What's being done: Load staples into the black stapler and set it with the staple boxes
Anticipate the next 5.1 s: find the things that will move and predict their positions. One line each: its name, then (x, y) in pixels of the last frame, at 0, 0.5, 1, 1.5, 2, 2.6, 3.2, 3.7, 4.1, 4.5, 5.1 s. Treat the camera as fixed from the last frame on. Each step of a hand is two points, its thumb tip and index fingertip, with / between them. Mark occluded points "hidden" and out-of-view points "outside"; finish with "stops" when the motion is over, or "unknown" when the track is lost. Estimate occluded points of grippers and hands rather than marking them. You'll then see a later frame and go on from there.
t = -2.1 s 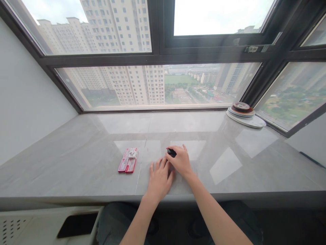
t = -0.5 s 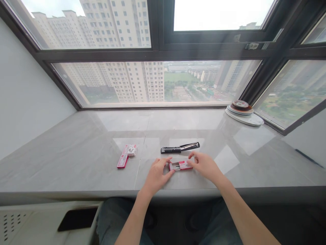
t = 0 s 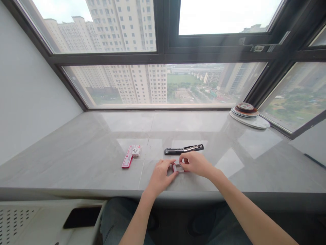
black stapler: (183, 150) (183, 150) (184, 151) (188, 159) (189, 159) (176, 160) (192, 159) (182, 163) stops
pink staple box: (127, 161) (127, 161) (127, 161) (127, 161) (127, 161) (127, 161) (127, 161) (127, 161) (135, 165) (161, 167) (175, 167)
pink staple box: (130, 150) (130, 150) (130, 150) (130, 150) (130, 150) (130, 150) (130, 150) (130, 150) (130, 150) (130, 150) (131, 159)
left hand: (177, 173)/(178, 161) (177, 167)/(179, 163) (173, 158)/(171, 153) (174, 167)/(174, 162) (175, 167)/(174, 162) (174, 167)/(174, 162) (176, 177)/(186, 165) (169, 169)/(167, 155) (140, 167)/(135, 158) (164, 174)/(162, 162) (149, 150)/(151, 143)
right hand: (185, 164)/(183, 166) (189, 172)/(187, 167) (182, 166)/(179, 165) (177, 162)/(175, 161) (191, 164)/(191, 167) (179, 163)/(178, 159) (191, 155)/(190, 154) (186, 159)/(184, 155) (186, 159)/(183, 157) (183, 162)/(183, 159) (183, 162)/(182, 162)

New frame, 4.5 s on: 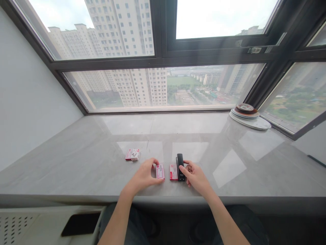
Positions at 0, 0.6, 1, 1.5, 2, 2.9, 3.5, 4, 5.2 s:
black stapler: (180, 167) (180, 167) (180, 167) (180, 167) (180, 168) (177, 166) (214, 155) (232, 154) (229, 153)
pink staple box: (160, 171) (174, 172) (174, 172) hidden hidden hidden hidden hidden hidden
pink staple box: (129, 154) (130, 164) (130, 169) (174, 171) (174, 171) (171, 169) (210, 159) (228, 157) (225, 157)
small white staple box: (135, 154) (135, 154) (135, 154) (135, 154) (135, 154) (169, 156) (204, 147) (219, 146) (219, 148)
left hand: (162, 179)/(160, 166) (147, 154)/(149, 147) (134, 174)/(131, 163) (183, 183)/(177, 164) (178, 181)/(171, 155) (171, 155)/(172, 153) (206, 148)/(197, 142) (224, 145)/(209, 141) (171, 169)/(170, 156)
right hand: (182, 166)/(182, 163) (181, 166)/(181, 166) (181, 166)/(181, 166) (181, 166)/(181, 166) (185, 172)/(185, 165) (175, 181)/(176, 165) (212, 170)/(209, 163) (233, 164)/(235, 153) (180, 168)/(180, 155)

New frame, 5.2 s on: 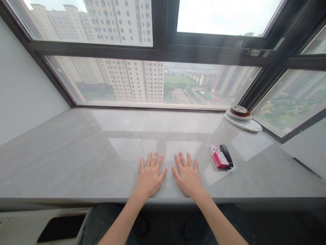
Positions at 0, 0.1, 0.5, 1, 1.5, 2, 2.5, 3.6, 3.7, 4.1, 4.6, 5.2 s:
black stapler: (227, 157) (227, 157) (227, 157) (227, 157) (227, 157) (227, 157) (227, 157) (174, 162) (180, 163) (183, 165) (181, 162) (181, 165)
pink staple box: hidden hidden hidden hidden hidden hidden hidden hidden hidden hidden (154, 165) (171, 176)
pink staple box: hidden hidden hidden hidden hidden hidden hidden hidden hidden (154, 165) (119, 167) (118, 170)
pink staple box: (221, 159) (221, 159) (221, 159) (221, 159) (221, 159) (221, 159) (221, 159) (157, 162) (154, 161) (130, 151) (132, 153) (132, 153)
small white staple box: (214, 149) (214, 149) (214, 149) (214, 149) (214, 149) (214, 149) hidden (156, 153) (155, 153) (157, 151) stops
left hand: (166, 170)/(165, 156) (166, 169)/(165, 156) (166, 174)/(165, 160) (165, 173)/(165, 160) (166, 173)/(165, 160) (167, 175)/(165, 160) (167, 175)/(165, 160) (160, 162)/(152, 151) (158, 162)/(150, 152) (135, 152)/(131, 146) (129, 166)/(124, 160) (172, 180)/(170, 171)

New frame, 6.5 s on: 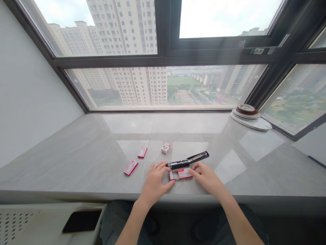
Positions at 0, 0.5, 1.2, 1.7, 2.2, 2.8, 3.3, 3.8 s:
pink staple box: (181, 174) (177, 175) (174, 176) (182, 174) (183, 173) (166, 175) (140, 165) hidden
pink staple box: (143, 152) (143, 152) (143, 152) (143, 152) (143, 152) (143, 152) (143, 152) (157, 148)
left hand: (173, 181)/(173, 172) (172, 180)/(174, 170) (171, 180)/(171, 173) (175, 172)/(175, 175) (178, 172)/(178, 169) (168, 177)/(166, 175) (145, 165)/(142, 157) (166, 156)/(163, 145)
right hand: (190, 169)/(192, 172) (176, 163)/(176, 164) (180, 176)/(178, 178) (192, 171)/(194, 178) (187, 157)/(189, 155) (181, 160)/(182, 157) (182, 161)/(183, 158) (185, 160)/(190, 167)

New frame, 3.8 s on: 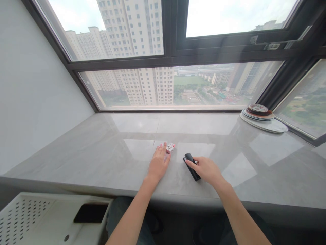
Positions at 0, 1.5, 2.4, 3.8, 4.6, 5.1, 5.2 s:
black stapler: (192, 167) (146, 157) stops
pink staple box: (160, 148) hidden (137, 150) stops
small white staple box: (170, 147) (140, 150) stops
left hand: (169, 155)/(167, 144) (137, 158)/(141, 150) unknown
right hand: (188, 160)/(193, 168) (156, 153)/(157, 147) unknown

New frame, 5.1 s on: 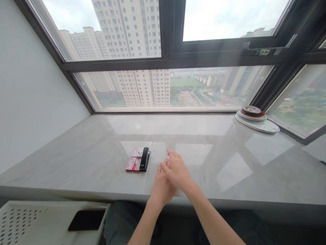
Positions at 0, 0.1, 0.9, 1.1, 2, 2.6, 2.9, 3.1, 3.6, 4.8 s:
black stapler: (145, 159) (145, 159) (180, 159) (187, 157) (190, 158) (190, 158) (190, 158) (190, 158) (190, 158) (191, 163)
pink staple box: (137, 165) (137, 165) (137, 165) (137, 165) (180, 175) (180, 174) (186, 173) (189, 172) (187, 173) (185, 178)
left hand: (177, 177)/(179, 163) (176, 177)/(178, 163) (180, 177)/(182, 165) (179, 175)/(178, 161) (177, 180)/(179, 168) (179, 178)/(180, 164) (178, 179)/(179, 164) (179, 179)/(180, 165) (180, 170)/(182, 170) (176, 170)/(176, 164)
right hand: (163, 163)/(167, 151) (148, 160)/(155, 146) (177, 158)/(175, 153) (197, 147)/(194, 142) (187, 172)/(187, 177) (187, 172)/(186, 174) (195, 170)/(193, 171) (202, 170)/(199, 169) (195, 177)/(190, 172) (183, 166)/(183, 164)

